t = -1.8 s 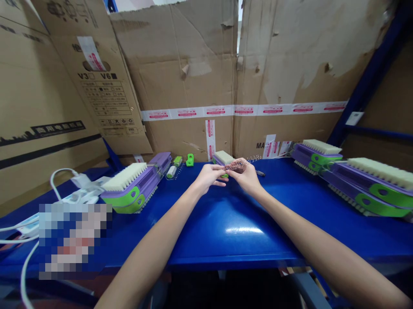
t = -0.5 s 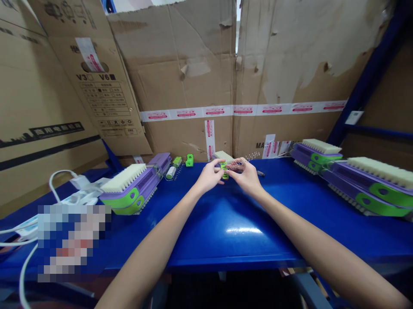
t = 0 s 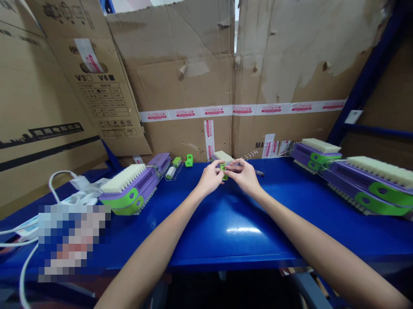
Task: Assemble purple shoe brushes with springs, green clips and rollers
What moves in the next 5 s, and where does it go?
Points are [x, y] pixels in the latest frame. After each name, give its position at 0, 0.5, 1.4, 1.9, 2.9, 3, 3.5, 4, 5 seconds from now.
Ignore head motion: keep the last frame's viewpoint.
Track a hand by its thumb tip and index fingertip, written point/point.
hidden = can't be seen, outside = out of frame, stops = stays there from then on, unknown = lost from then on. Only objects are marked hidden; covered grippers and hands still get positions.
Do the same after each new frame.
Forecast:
green plastic clip: [223, 172] [223, 173] [223, 179] [222, 180] [220, 183] stops
metal coil spring: [241, 160] [241, 162] [237, 165] [238, 168] [227, 167] [226, 168] [229, 170] [232, 171] [236, 173]
left hand: [225, 173]/[227, 162] [226, 171]/[225, 163] [226, 177]/[228, 169] [227, 182]/[230, 171] [224, 183]/[226, 175] [223, 184]/[225, 176] [222, 187]/[228, 180] [222, 187]/[228, 180] [221, 184]/[227, 176]
right hand: [224, 172]/[231, 166] [223, 170]/[230, 167] [221, 179]/[230, 173] [220, 178]/[232, 176] [220, 180]/[221, 171] [220, 181]/[220, 169] [220, 183]/[219, 177] stops

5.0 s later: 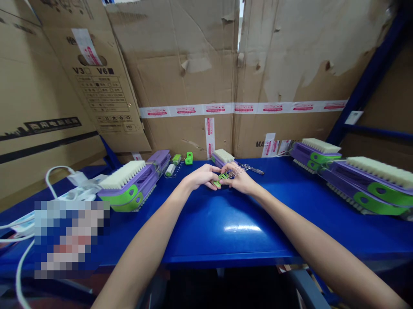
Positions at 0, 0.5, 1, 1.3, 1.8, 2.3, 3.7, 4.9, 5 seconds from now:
metal coil spring: [237, 171] [233, 174] [232, 165] [235, 170] [237, 173] [233, 171] [237, 165] [229, 164] [227, 173]

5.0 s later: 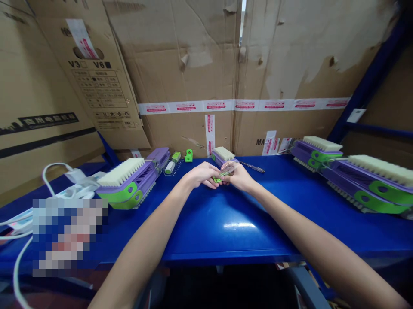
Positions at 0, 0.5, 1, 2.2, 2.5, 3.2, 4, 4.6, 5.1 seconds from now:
green plastic clip: [219, 179] [221, 176] [220, 179] [227, 166] [233, 166] [238, 164] [233, 165] [230, 163] [233, 173]
metal coil spring: [227, 171] [226, 164] [227, 160] [220, 149] [235, 153] [244, 145] [226, 146] [224, 148] [220, 169]
purple shoe brush: [223, 155] [223, 155] [223, 155] [223, 155] [223, 155] [223, 155] [220, 159] [211, 159] [205, 157]
left hand: [223, 178]/[224, 177] [219, 178]/[224, 176] [217, 176]/[220, 175] [224, 166]/[225, 170] [220, 163]/[219, 166] [216, 169]/[214, 164] [215, 173]/[213, 152] [209, 170]/[209, 153] [207, 168]/[203, 150]
right hand: [220, 178]/[222, 171] [219, 179]/[220, 170] [220, 173]/[219, 162] [220, 169]/[221, 163] [226, 162]/[227, 163] [233, 158]/[235, 159] [226, 168]/[227, 163] [225, 166]/[223, 159] [223, 170]/[233, 180]

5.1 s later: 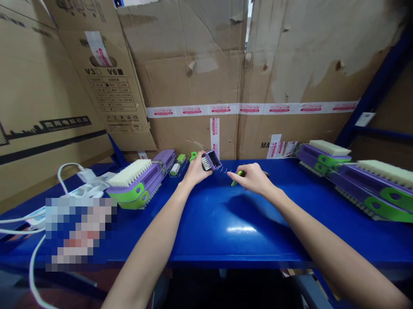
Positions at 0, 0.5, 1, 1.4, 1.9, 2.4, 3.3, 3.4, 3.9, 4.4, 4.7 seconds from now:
green plastic clip: [237, 177] [244, 176] [239, 178] [236, 173] [230, 167] [225, 172] [225, 171] [224, 172] [226, 173] [228, 168] [226, 171]
metal coil spring: [225, 173] [229, 164] [225, 171] hidden hidden hidden hidden hidden hidden hidden hidden
purple shoe brush: [210, 160] [210, 161] [214, 164] [228, 170] [224, 166] [221, 167] stops
left hand: [211, 171]/[208, 153] [210, 172]/[208, 153] [212, 174]/[213, 155] [225, 180]/[230, 160] [226, 178]/[224, 156] [221, 178]/[223, 158] stops
right hand: [228, 173]/[237, 183] [238, 165]/[251, 177] [232, 170]/[243, 180] [228, 170]/[237, 171] [227, 171]/[233, 161] [229, 184]/[223, 163] [228, 181]/[227, 160] [227, 183]/[225, 162] [227, 182]/[226, 164] [229, 176]/[229, 158] [228, 180]/[227, 162]

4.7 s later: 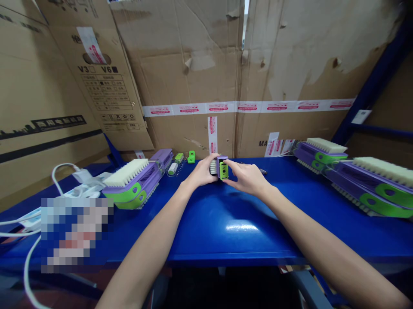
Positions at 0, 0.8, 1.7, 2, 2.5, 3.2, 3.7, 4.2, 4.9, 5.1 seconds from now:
right hand: [226, 178]/[224, 161] [226, 174]/[227, 156] [226, 174]/[227, 155] [225, 177]/[224, 158] [225, 176]/[225, 157] [226, 178]/[224, 159] [227, 175]/[225, 159] [225, 169]/[225, 159] [223, 166]/[227, 155] [222, 166]/[226, 159]

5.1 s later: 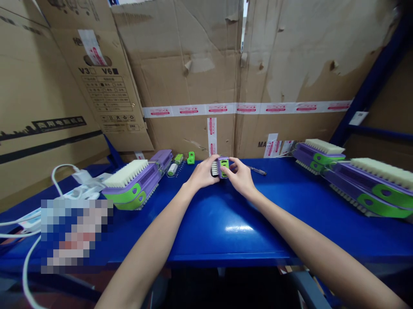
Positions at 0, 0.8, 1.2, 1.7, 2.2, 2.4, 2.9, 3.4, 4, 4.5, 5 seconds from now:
green plastic clip: [224, 167] [223, 166] [224, 167] [218, 161] [225, 160] stops
white roller: [172, 170] [172, 170] [172, 170] [172, 170] [172, 170] [172, 170] hidden hidden [192, 150] [187, 152] [202, 162]
left hand: [217, 177]/[221, 157] [216, 177]/[220, 157] [218, 177]/[222, 158] [220, 172]/[212, 155] [220, 179]/[216, 154] [204, 170]/[200, 157] [176, 167]/[179, 166] [177, 166]/[180, 166] [191, 155]/[193, 155] [184, 150]/[187, 147] [202, 161]/[198, 157]
right hand: [222, 166]/[225, 159] [222, 168]/[224, 161] [223, 169]/[225, 161] [218, 173]/[224, 156] [228, 168]/[229, 153] [228, 167]/[231, 153] [227, 169]/[229, 153] stops

